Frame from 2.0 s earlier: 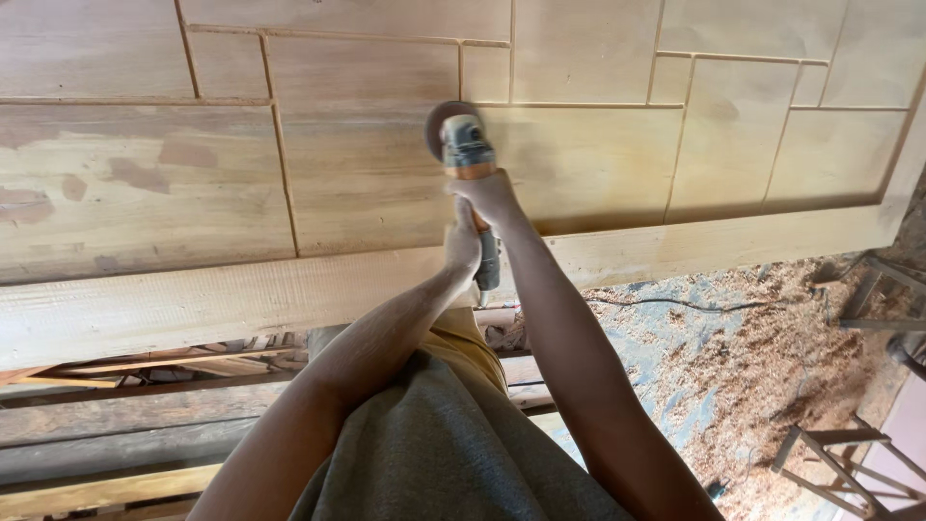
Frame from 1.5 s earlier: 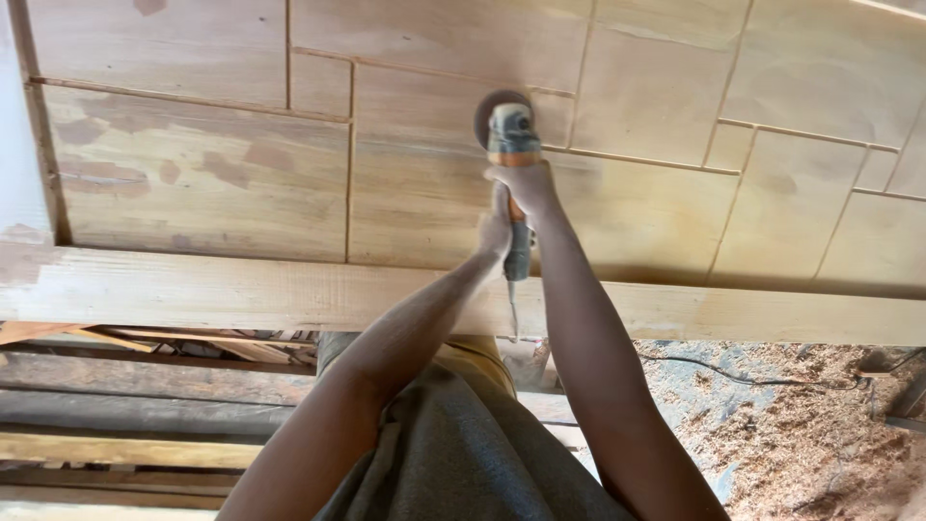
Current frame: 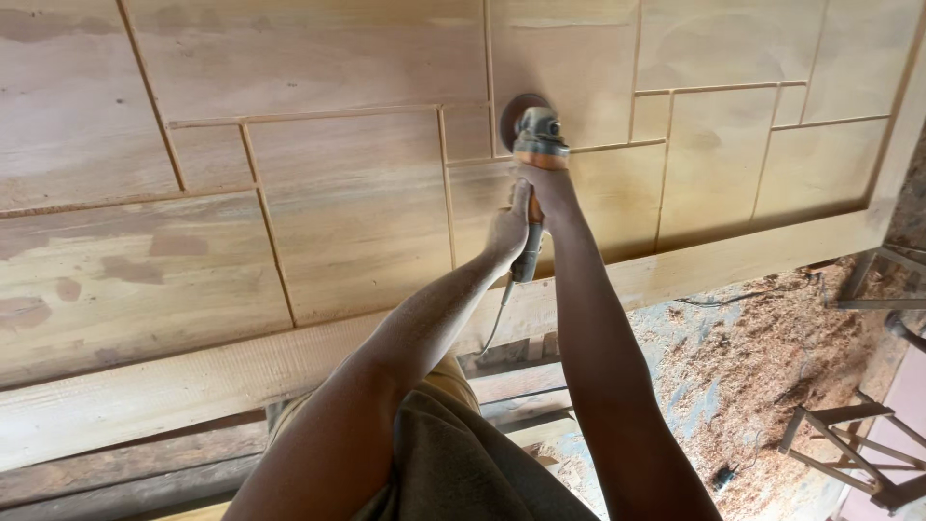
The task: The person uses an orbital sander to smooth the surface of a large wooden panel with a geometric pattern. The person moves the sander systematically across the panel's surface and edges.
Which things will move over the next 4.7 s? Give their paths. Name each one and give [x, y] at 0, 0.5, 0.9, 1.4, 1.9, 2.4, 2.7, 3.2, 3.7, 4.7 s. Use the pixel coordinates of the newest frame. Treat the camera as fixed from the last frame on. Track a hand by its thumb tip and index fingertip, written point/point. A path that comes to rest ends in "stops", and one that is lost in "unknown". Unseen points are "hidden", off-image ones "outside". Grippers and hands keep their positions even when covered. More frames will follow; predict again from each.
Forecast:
orange and gray corded disc sander: [540, 164] [440, 179] [549, 154] [370, 131] [226, 136] [528, 94] [561, 67] [360, 40] [512, 56] [599, 37]
left hand: [520, 180]/[536, 209] [439, 207]/[473, 224] [526, 179]/[545, 213] [357, 162]/[405, 188] [236, 178]/[282, 160] [511, 116]/[535, 154] [542, 90]/[556, 139] [357, 80]/[401, 86] [498, 91]/[536, 119] [582, 62]/[594, 114]
right hand: [512, 168]/[513, 166] [427, 199]/[434, 188] [524, 165]/[527, 158] [344, 150]/[351, 138] [217, 171]/[241, 152] [503, 101]/[505, 97] [536, 74]/[533, 70] [342, 67]/[353, 54] [482, 83]/[489, 68] [575, 49]/[576, 44]

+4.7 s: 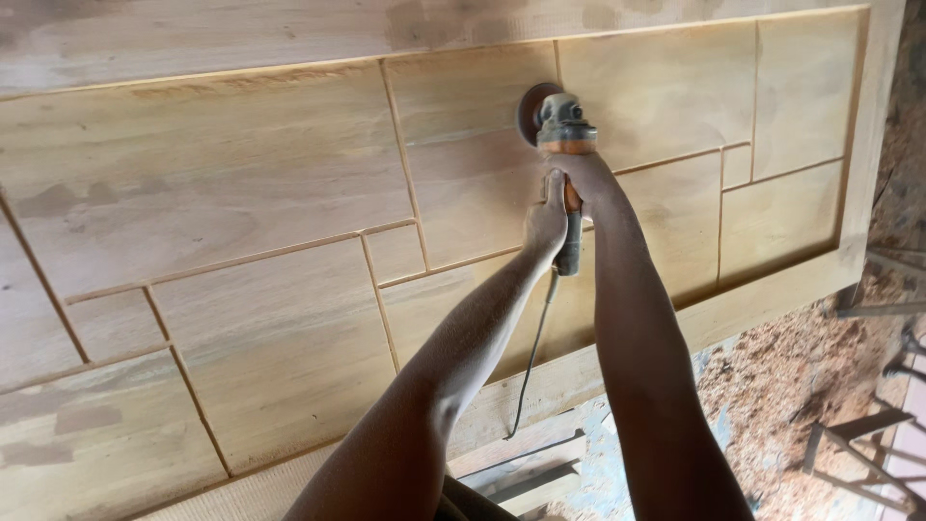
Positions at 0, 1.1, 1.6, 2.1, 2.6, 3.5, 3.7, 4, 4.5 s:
orange and gray corded disc sander: [567, 152] [549, 114] [368, 109] [171, 112] [393, 94] [459, 109] [396, 114] [309, 124] [306, 176]
left hand: [556, 174]/[573, 213] [540, 139]/[558, 180] [359, 140]/[411, 163] [169, 157]/[233, 143] [385, 135]/[433, 138] [448, 137]/[481, 178] [384, 143]/[430, 180] [291, 160]/[354, 181] [305, 211]/[355, 199]
right hand: [548, 165]/[548, 159] [527, 127]/[527, 119] [342, 131]/[351, 124] [162, 151]/[182, 138] [370, 128]/[381, 116] [434, 125]/[441, 120] [371, 130]/[379, 123] [277, 145]/[284, 132] [291, 205]/[303, 190]

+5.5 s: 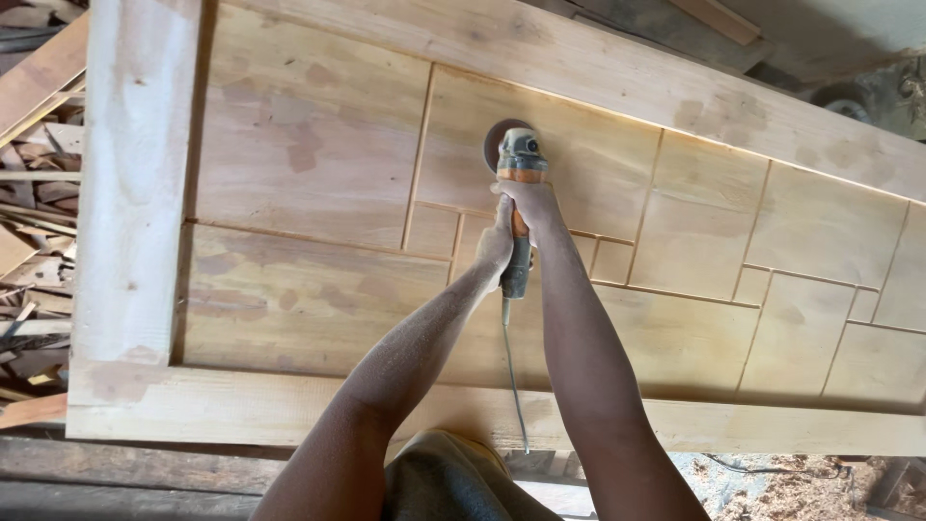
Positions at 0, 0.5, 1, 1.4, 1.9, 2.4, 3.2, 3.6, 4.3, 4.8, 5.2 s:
orange and gray corded disc sander: [521, 182] [372, 187] [571, 233] [505, 213] [422, 226] [614, 284] [392, 274] [581, 331] [410, 287] [326, 275] [330, 341]
left hand: [505, 197]/[527, 236] [365, 215]/[403, 214] [550, 247]/[561, 284] [488, 229]/[510, 265] [411, 255]/[443, 262] [562, 290]/[571, 326] [383, 308]/[416, 305] [565, 345]/[575, 378] [392, 305]/[424, 339] [307, 299]/[352, 325] [307, 370]/[352, 376]
right hand: [495, 187]/[500, 186] [357, 208]/[367, 199] [545, 233]/[548, 231] [480, 218]/[488, 216] [401, 246]/[414, 232] [588, 279]/[591, 276] [375, 300]/[391, 288] [562, 329]/[566, 322] [388, 294]/[398, 293] [296, 289]/[314, 286] [293, 360]/[311, 349]

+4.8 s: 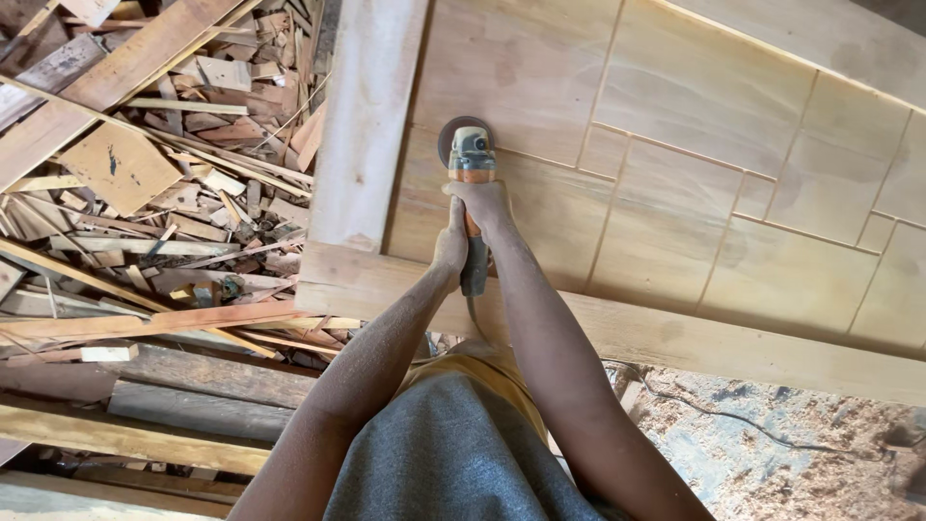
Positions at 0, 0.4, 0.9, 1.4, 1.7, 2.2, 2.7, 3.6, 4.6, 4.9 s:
orange and gray corded disc sander: [472, 179] [465, 244] [543, 277] [647, 315] [634, 323] [574, 315] [485, 305] [590, 320] [604, 320] [564, 320]
left hand: [454, 200]/[485, 231] [446, 268]/[474, 280] [526, 295]/[546, 325] [631, 330]/[627, 363] [617, 333]/[611, 359] [555, 327]/[556, 360] [464, 322]/[481, 355] [571, 335]/[564, 364] [586, 337]/[579, 360] [550, 340]/[551, 367]
right hand: [448, 190]/[457, 190] [437, 256]/[447, 250] [519, 284]/[528, 279] [629, 317]/[632, 314] [614, 322]/[617, 316] [551, 313]/[555, 310] [461, 311]/[469, 306] [568, 320]/[573, 313] [583, 326]/[585, 319] [543, 329]/[548, 322]

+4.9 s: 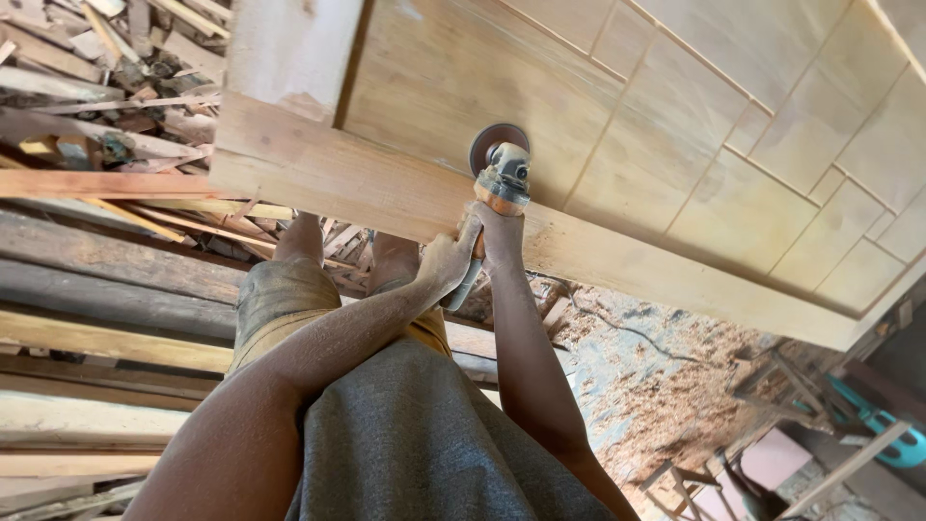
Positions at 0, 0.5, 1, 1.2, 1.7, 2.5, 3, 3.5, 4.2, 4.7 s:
orange and gray corded disc sander: [496, 201] [419, 180] [387, 176] [370, 172] [494, 193] [390, 122] [387, 105] [376, 154] [392, 80] [378, 164]
left hand: [475, 220]/[470, 252] [392, 201]/[397, 241] [359, 198]/[381, 244] [343, 197]/[373, 239] [475, 214]/[477, 255] [364, 148]/[398, 192] [363, 131]/[398, 179] [357, 172]/[391, 213] [373, 107]/[410, 159] [358, 188]/[400, 215]
right hand: [471, 205]/[478, 199] [386, 184]/[396, 182] [348, 184]/[357, 178] [336, 179]/[347, 174] [470, 198]/[478, 184] [359, 127]/[373, 130] [352, 115]/[366, 112] [345, 156]/[359, 142] [361, 92]/[371, 93] [350, 179]/[361, 172]

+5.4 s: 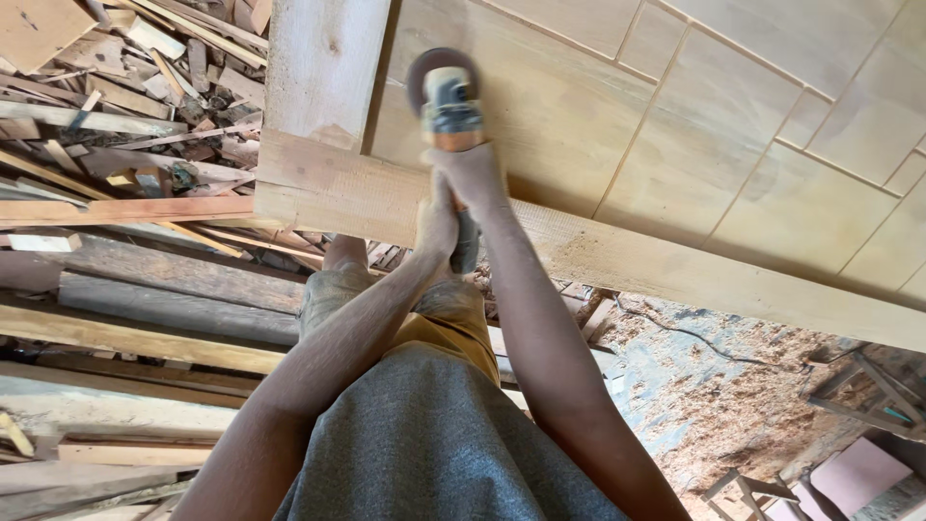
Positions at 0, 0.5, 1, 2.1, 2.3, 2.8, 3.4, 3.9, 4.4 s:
orange and gray corded disc sander: [457, 142] [455, 158] [474, 164] [490, 176] [465, 166] [596, 209] [462, 161] [651, 202] [594, 178]
left hand: [440, 174]/[471, 206] [438, 186]/[461, 230] [447, 187]/[463, 231] [461, 199]/[471, 236] [437, 192]/[457, 230] [571, 226]/[560, 264] [444, 188]/[470, 203] [629, 219]/[618, 254] [571, 194]/[566, 235]
right hand: [431, 160]/[440, 151] [432, 169]/[441, 164] [442, 172]/[452, 167] [456, 182]/[466, 174] [432, 177]/[445, 166] [566, 207]/[572, 198] [448, 180]/[457, 172] [627, 201]/[630, 195] [572, 179]/[576, 176]

